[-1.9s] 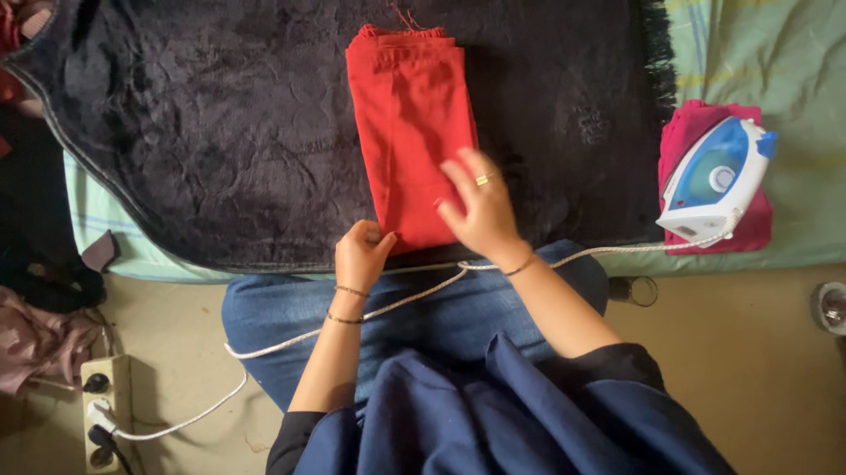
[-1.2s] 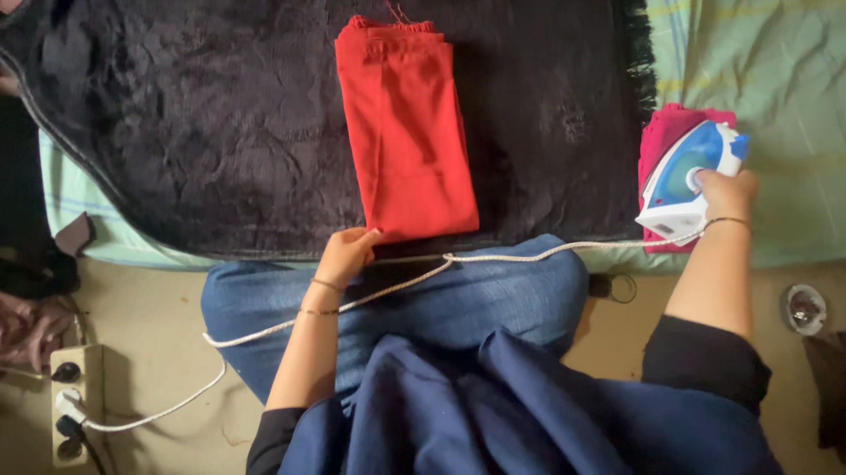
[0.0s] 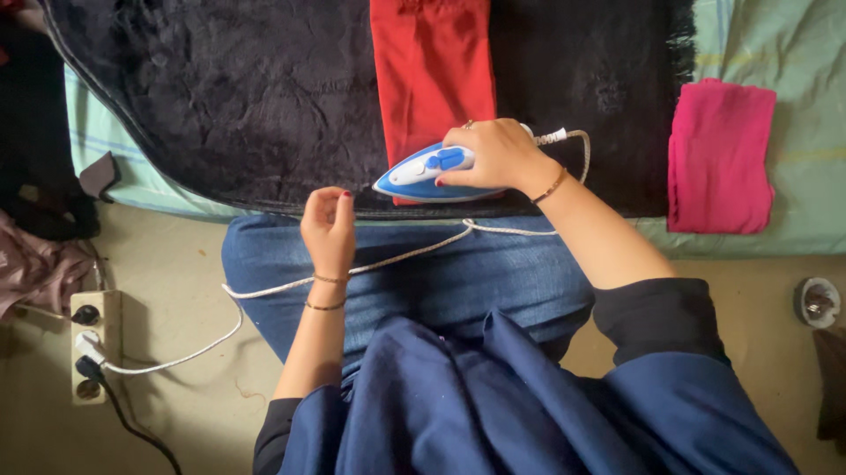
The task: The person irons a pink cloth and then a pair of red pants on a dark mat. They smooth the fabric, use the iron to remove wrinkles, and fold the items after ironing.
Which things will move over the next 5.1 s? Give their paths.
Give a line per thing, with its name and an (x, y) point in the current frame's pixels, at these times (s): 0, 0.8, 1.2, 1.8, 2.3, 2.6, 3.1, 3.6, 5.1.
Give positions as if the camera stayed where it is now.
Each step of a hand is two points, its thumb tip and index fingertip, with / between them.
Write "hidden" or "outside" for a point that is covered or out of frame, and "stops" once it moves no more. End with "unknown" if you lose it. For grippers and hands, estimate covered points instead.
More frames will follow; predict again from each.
blue and white iron: (447, 172) (461, 167) (474, 166) (474, 164) (472, 166) (469, 165) (471, 159) (472, 150) (473, 140)
left hand: (347, 194)/(345, 195) (381, 199)/(375, 200) (416, 210)/(410, 224) (408, 204)/(414, 214) (409, 203)/(415, 214) (407, 204)/(414, 214) (406, 204)/(412, 213) (435, 212)/(419, 219) (455, 251)/(491, 213)
right hand: (443, 182)/(453, 150) (450, 178)/(475, 154) (453, 177)/(480, 155) (456, 178)/(484, 151) (454, 179)/(480, 150) (452, 175)/(481, 148) (453, 172)/(483, 141) (455, 162)/(486, 132) (455, 156)/(485, 126)

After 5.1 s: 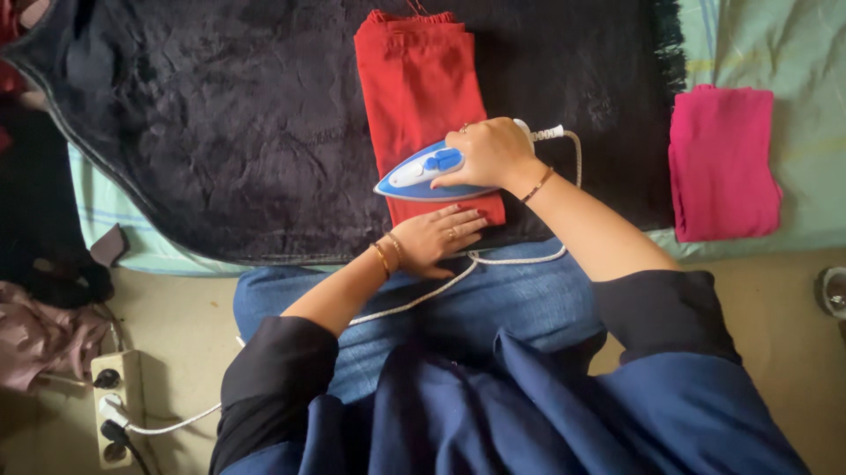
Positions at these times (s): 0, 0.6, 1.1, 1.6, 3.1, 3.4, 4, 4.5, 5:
blue and white iron: (447, 170) (430, 109) (428, 82) (423, 68) (684, 158) stops
folded red pants: (426, 121) (426, 121) (426, 121) (426, 121) (447, 111) (448, 116) (488, 180) (794, 149) (738, 167)
left hand: (448, 275)/(479, 234) (448, 277)/(483, 234) (447, 278)/(482, 233) (450, 278)/(482, 233) (428, 183)/(427, 177) (428, 186)/(431, 176) (420, 108)/(429, 106) outside (698, 78)/(703, 26)
right hand: (434, 185)/(459, 153) (420, 124)/(445, 88) (416, 98)/(443, 61) (404, 69)/(432, 40) (484, 202)/(454, 201) (479, 183)/(477, 170) (546, 247)/(556, 217) (802, 297)/(841, 262) (733, 252)/(738, 244)

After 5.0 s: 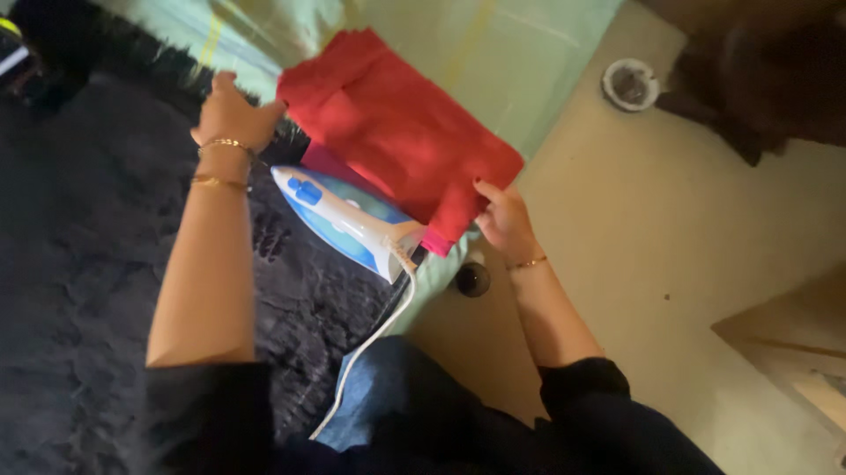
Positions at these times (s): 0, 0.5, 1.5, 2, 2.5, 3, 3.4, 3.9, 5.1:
blue and white iron: (346, 220) (349, 216) (217, 284) stops
folded red pants: (399, 135) (408, 129) (411, 127) (422, 118) (400, 136) (396, 140) (397, 140) (383, 140) (395, 129)
left hand: (289, 108)/(235, 74) (345, 205)/(354, 199) (307, 261)/(302, 216) (369, 92)/(372, 118) (334, 119)/(317, 112) (320, 107)/(305, 99) (326, 133)/(284, 135) (430, 182)/(391, 153) (460, 214)/(448, 231)
right hand: (482, 185)/(481, 170) (472, 194)/(493, 167) (462, 202)/(490, 171) (484, 207)/(485, 176) (469, 212)/(493, 180) (469, 212)/(492, 175) (470, 208)/(488, 176) (496, 178)/(525, 151) (483, 148)/(484, 139)

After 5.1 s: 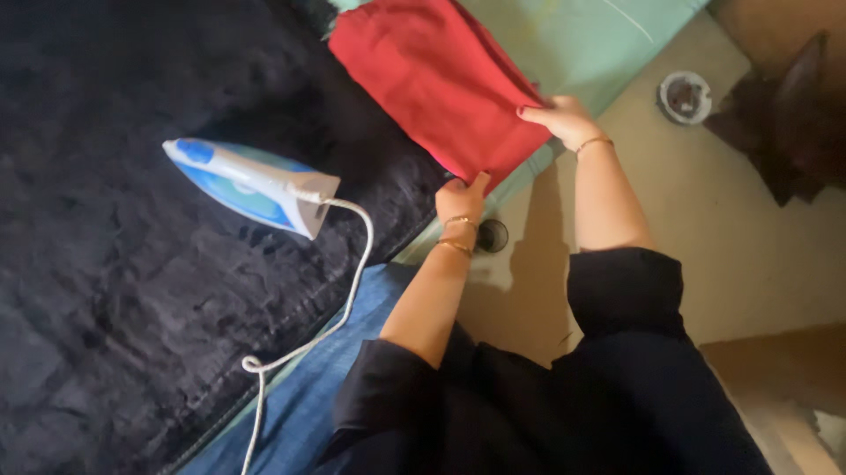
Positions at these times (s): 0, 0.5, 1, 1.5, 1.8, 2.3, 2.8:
blue and white iron: (254, 186) (265, 170) (321, 17) (393, 41) (402, 44) stops
folded red pants: (440, 86) (467, 66) stops
left hand: (488, 176)/(472, 193) (338, 237)/(355, 219) (262, 264)/(276, 248) (251, 287)/(262, 273) (227, 311)/(237, 297) (191, 365)/(200, 350) (220, 374)/(229, 357)
right hand: (523, 112)/(525, 108) (256, 180)/(254, 126) (315, 5)/outside outside outside (546, 157)/(556, 138) (471, 237)/(502, 209)

